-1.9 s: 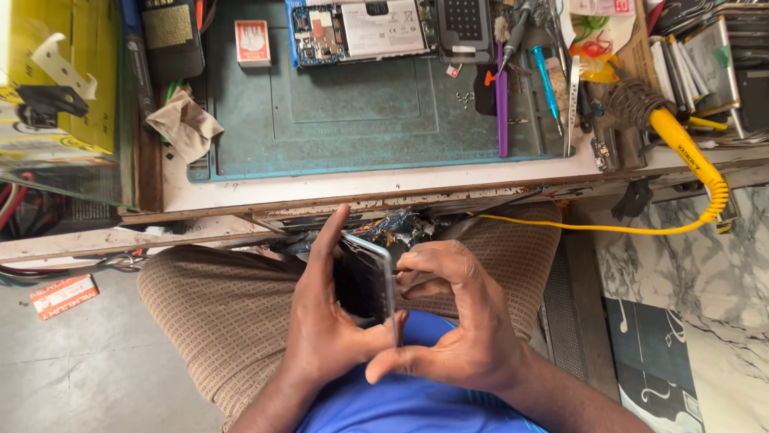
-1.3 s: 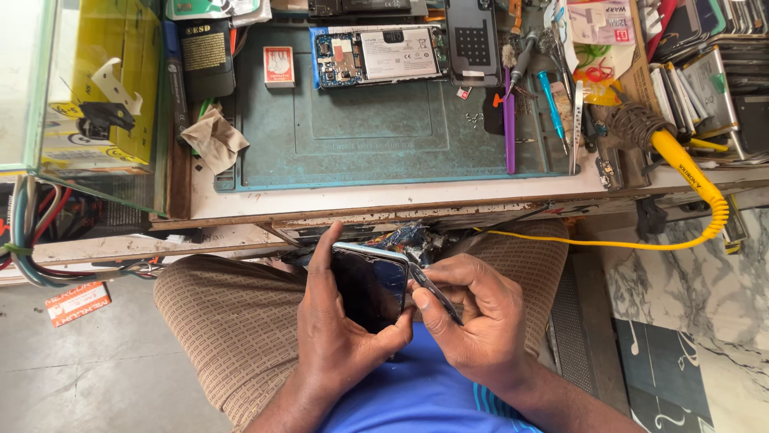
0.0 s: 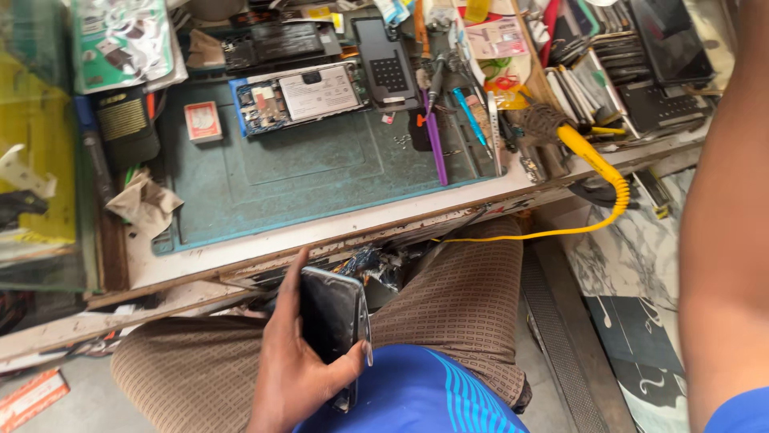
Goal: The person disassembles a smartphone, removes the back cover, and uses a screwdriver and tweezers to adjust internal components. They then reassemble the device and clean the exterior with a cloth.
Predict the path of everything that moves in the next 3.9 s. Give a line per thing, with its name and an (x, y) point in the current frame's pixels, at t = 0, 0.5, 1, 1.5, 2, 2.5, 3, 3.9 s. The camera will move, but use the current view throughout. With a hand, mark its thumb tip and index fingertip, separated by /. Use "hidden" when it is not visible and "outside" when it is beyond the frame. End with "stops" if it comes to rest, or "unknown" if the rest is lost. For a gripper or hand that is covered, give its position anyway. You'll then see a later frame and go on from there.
smartphone with light blue frame: (333, 327) (324, 340) (331, 315) (349, 317) (345, 323) (348, 331) (355, 342) (364, 360)
thin printed plastic pry card: (367, 334) (331, 327) (368, 357) (386, 370) (382, 373) (382, 381) (386, 399) (395, 421)
clear spray bottle: hidden hidden (567, 197) (440, 317) (423, 320) (427, 333) (430, 321) (417, 321)
left hand: (365, 348)/(302, 247) (348, 355)/(309, 248) (342, 369)/(310, 238) (344, 380)/(339, 235) (344, 379)/(334, 238) (343, 389)/(334, 246) (338, 402)/(346, 259) (346, 420)/(368, 292)

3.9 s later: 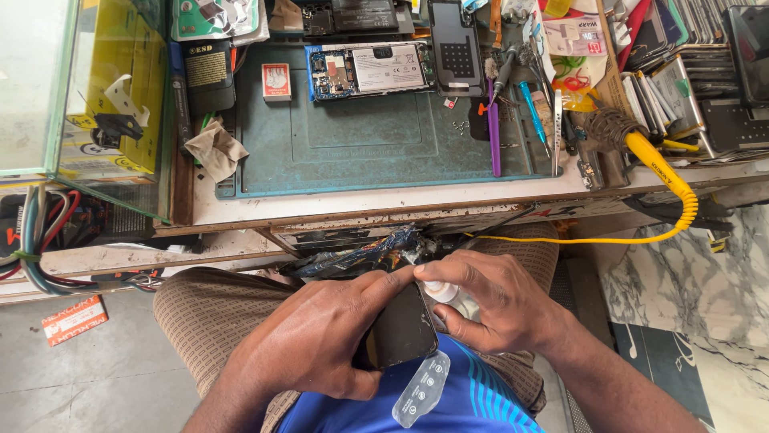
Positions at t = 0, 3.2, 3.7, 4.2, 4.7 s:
smartphone with light blue frame: (399, 327) (366, 293) (380, 266) (381, 289) (379, 309)
thin printed plastic pry card: (422, 388) (376, 249) (431, 255) (440, 271) (426, 293)
left hand: (374, 379)/(412, 264) (393, 292)/(360, 204) (413, 285)/(346, 202) (414, 297)/(346, 240) (373, 291)/(343, 269)

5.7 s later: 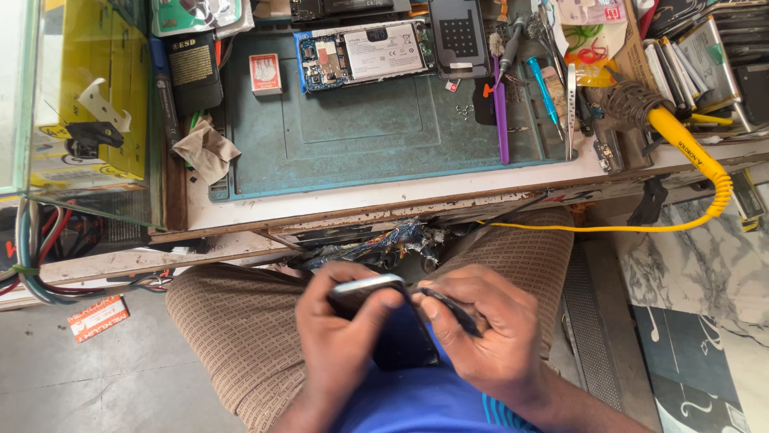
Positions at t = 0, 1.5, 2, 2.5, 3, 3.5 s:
smartphone with light blue frame: (390, 319) (366, 316) (381, 321) (388, 316) (409, 316) (422, 319)
thin printed plastic pry card: (451, 309) (410, 323) (429, 320) (444, 318) (463, 314) (460, 313)
left hand: (394, 295)/(372, 286) (331, 283)/(346, 296) (361, 293)/(374, 294) (399, 302)/(391, 298) (442, 316)/(424, 299) (452, 323)/(433, 314)
right hand: (426, 303)/(428, 287) (384, 310)/(387, 284) (398, 300)/(410, 290) (422, 300)/(418, 280) (448, 306)/(444, 284) (481, 319)/(453, 294)

